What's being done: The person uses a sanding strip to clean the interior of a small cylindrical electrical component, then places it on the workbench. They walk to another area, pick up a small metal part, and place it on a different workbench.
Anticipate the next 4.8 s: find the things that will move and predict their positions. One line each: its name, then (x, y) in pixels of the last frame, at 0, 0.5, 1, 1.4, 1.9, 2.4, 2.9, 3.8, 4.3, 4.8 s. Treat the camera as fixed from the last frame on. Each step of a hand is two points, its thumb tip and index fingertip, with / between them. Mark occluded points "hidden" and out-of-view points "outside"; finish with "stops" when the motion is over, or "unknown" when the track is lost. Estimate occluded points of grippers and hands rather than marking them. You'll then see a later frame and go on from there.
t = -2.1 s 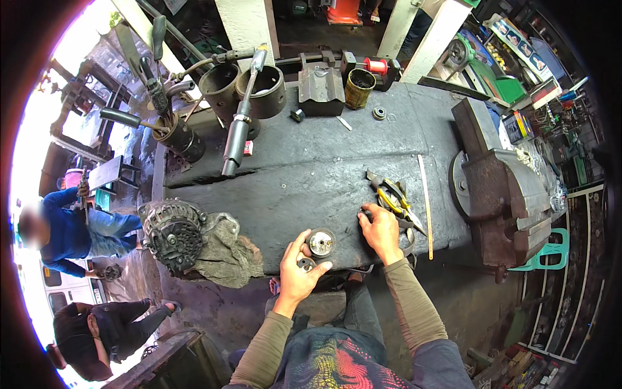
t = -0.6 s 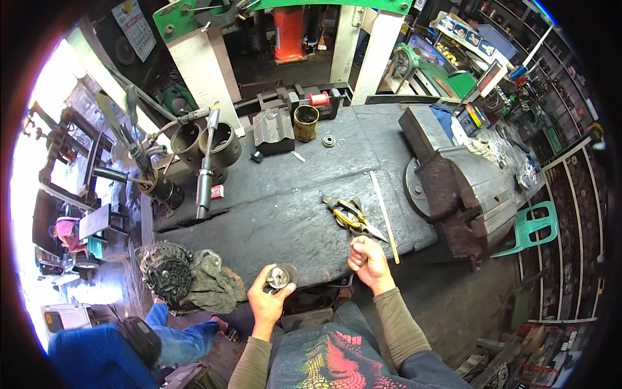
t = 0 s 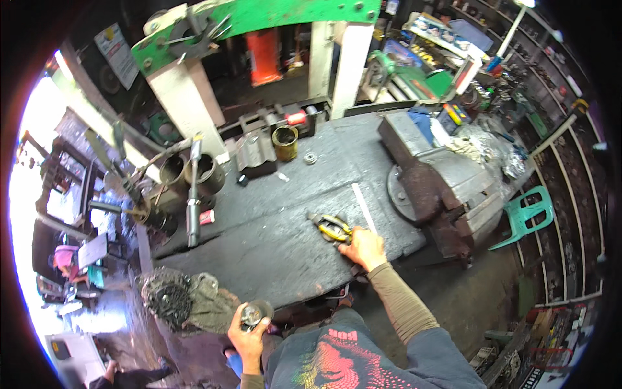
cylindrical metal solenoid body: (258, 313) (252, 307) (238, 317) (234, 315) (240, 311) (232, 292) (234, 295) stops
dark sanding strip: (328, 224) (315, 224) (283, 246) (274, 259) (286, 260) (291, 254) (287, 114) hidden hidden hidden
yellow-handled long-nose pliers: (337, 230) (319, 241) (289, 247) (279, 258) (286, 255) (299, 259) stops
orange hacksaw blade: (364, 209) (364, 209) (364, 209) (364, 209) (364, 209) (364, 209) (364, 209) (368, 225) (380, 227) (239, 165)
left hand: (268, 320)/(249, 307) (259, 314)/(243, 299) (249, 324)/(230, 309) (246, 323)/(226, 308) (250, 319)/(233, 305) (244, 298)/(228, 285) (245, 301)/(231, 288) stops
right hand: (341, 249)/(356, 239) (312, 249)/(325, 254) (286, 249)/(292, 258) (294, 255)/(292, 263) (302, 256)/(308, 265) (300, 245)/(303, 245) (296, 58)/(302, 57) (354, 229)/(360, 227) (385, 262)/(398, 262) (285, 236)/(289, 243)

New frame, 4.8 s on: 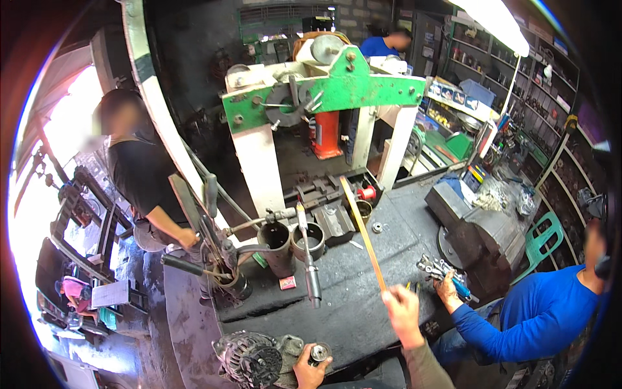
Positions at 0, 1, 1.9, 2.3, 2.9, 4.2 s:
yellow-handled long-nose pliers: (409, 289) (408, 303) (387, 326) (376, 352) outside outside
orange hacksaw blade: (363, 236) (292, 129) stops
left hand: (331, 359)/(316, 347) (327, 361)/(313, 348) (333, 358)/(319, 345) (330, 358)/(316, 343) (287, 352)/(291, 341) (331, 359)/(322, 341)
right hand: (384, 292)/(385, 298) (407, 293)/(414, 294) (382, 328)/(390, 328) (372, 356)/(376, 355) outside outside

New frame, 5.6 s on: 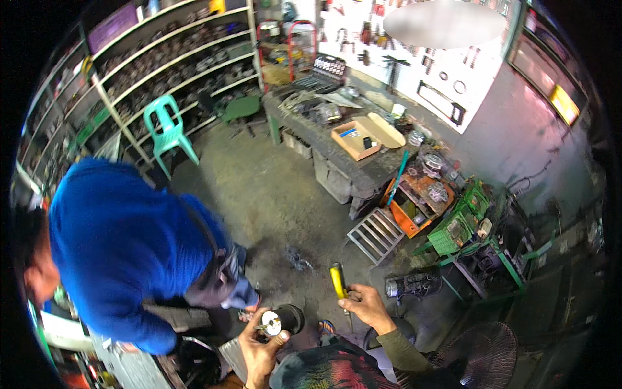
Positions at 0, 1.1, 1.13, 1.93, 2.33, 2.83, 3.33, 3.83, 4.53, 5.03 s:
cylindrical metal solenoid body: (282, 320) (301, 155) (302, 153) (319, 113) (323, 113) (326, 109) (315, 113) (313, 113) (313, 109) (301, 101)
yellow-handled long-nose pliers: (341, 291) (380, 176) (380, 175) (383, 157) stops
brown cardboard box: (365, 136) (365, 136) (365, 136) (365, 142) (364, 142) (347, 145) (349, 156) (353, 153) (360, 145) (365, 137)
left hand: (293, 333)/(271, 311) (303, 155)/(295, 151) (304, 153)/(296, 149) (322, 110)/(311, 111) (325, 110)/(316, 111) (329, 105)/(316, 109) (317, 108)/(305, 111) (314, 112)/(306, 111) (315, 108)/(307, 107) (303, 97)/(295, 100)
right hand: (339, 302)/(340, 293) (376, 195)/(375, 203) (376, 193)/(375, 202) (391, 165)/(390, 169) (390, 159)/(390, 162) (376, 165)/(375, 162) (345, 180)/(344, 188) (361, 172)/(355, 177) (376, 169)/(369, 172) (382, 162)/(379, 165)

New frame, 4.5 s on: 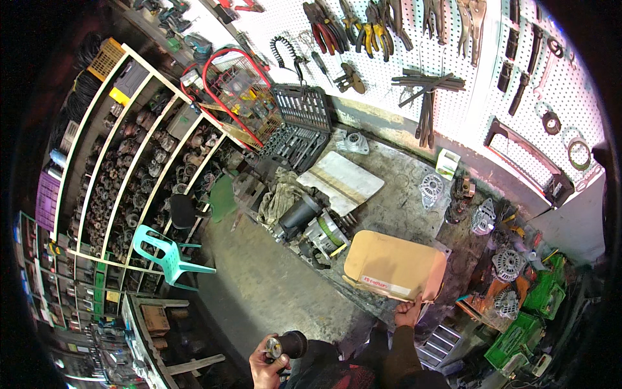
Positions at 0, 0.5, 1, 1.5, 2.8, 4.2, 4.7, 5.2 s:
cylindrical metal solenoid body: (287, 345) (262, 304) (253, 269) (229, 250) (200, 200) (344, 297) (394, 290) (395, 285)
brown cardboard box: (395, 266) (400, 263) (398, 267) (329, 197) (291, 138) (301, 141) stops
left hand: (287, 356)/(276, 336) (262, 315)/(257, 297) (258, 283)/(257, 263) (240, 263)/(239, 249) (201, 218)/(199, 217) (344, 298)/(355, 289) (390, 296)/(397, 288) (388, 290)/(399, 275)
right hand: (422, 294)/(413, 301) (430, 291)/(426, 294) (433, 302)/(425, 305) (381, 215)/(378, 227) (297, 163)/(297, 167) (344, 371)/(339, 369) (275, 367)/(270, 364) (275, 368)/(267, 363)

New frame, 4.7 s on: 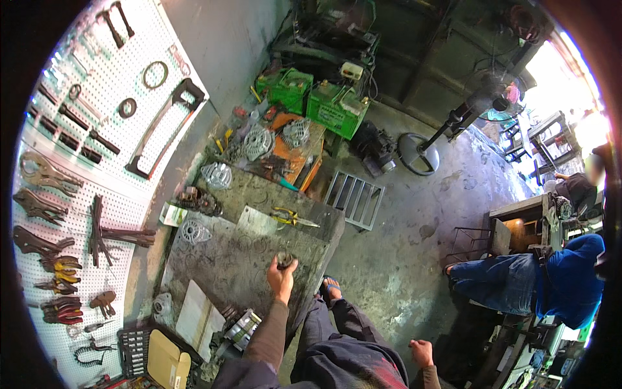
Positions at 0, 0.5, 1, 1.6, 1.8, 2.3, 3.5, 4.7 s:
black solenoid end cap: hidden hidden (290, 293) (304, 278) (305, 279) (301, 291) (483, 253) (516, 239)
left hand: (295, 261)/(287, 256) (294, 263)/(278, 254) (288, 281)/(289, 278) (301, 270)/(303, 267) (301, 271)/(302, 265) (299, 281)/(302, 282) (485, 266)/(491, 240) (510, 254)/(520, 238)
right hand: (411, 340)/(410, 345) (409, 342)/(407, 350) (355, 291)/(354, 290) (308, 259)/(304, 250) (308, 264)/(303, 247) (345, 286)/(345, 280) (498, 293)/(489, 284) (517, 254)/(520, 247)

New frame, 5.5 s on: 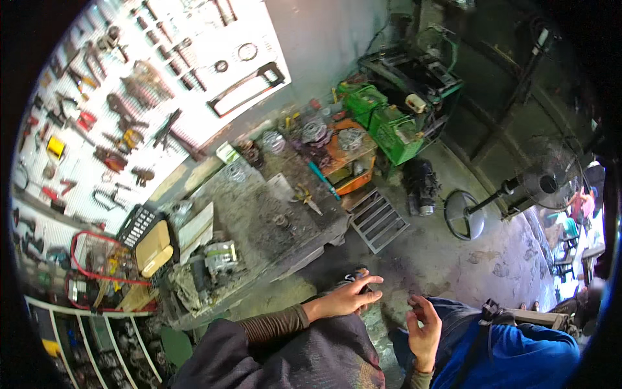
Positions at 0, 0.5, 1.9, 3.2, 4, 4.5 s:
cylindrical metal solenoid body: (281, 221) (281, 221) (284, 173) (289, 171) stops
black solenoid end cap: (363, 291) (350, 283) (332, 282) (304, 176) stops
small metal screws and parts: (295, 227) (295, 227) (295, 227) (290, 230) (280, 216) (281, 193)
left hand: (380, 294)/(382, 284) (354, 266)/(363, 278) (288, 181)/(284, 170) (293, 244)/(289, 237) (283, 226)/(283, 218) (284, 200)/(284, 192)
right hand: (410, 315)/(415, 298) (343, 286)/(361, 263) (324, 281)/(335, 280) (309, 216)/(308, 209) (294, 237)/(295, 230) (292, 241)/(293, 236)

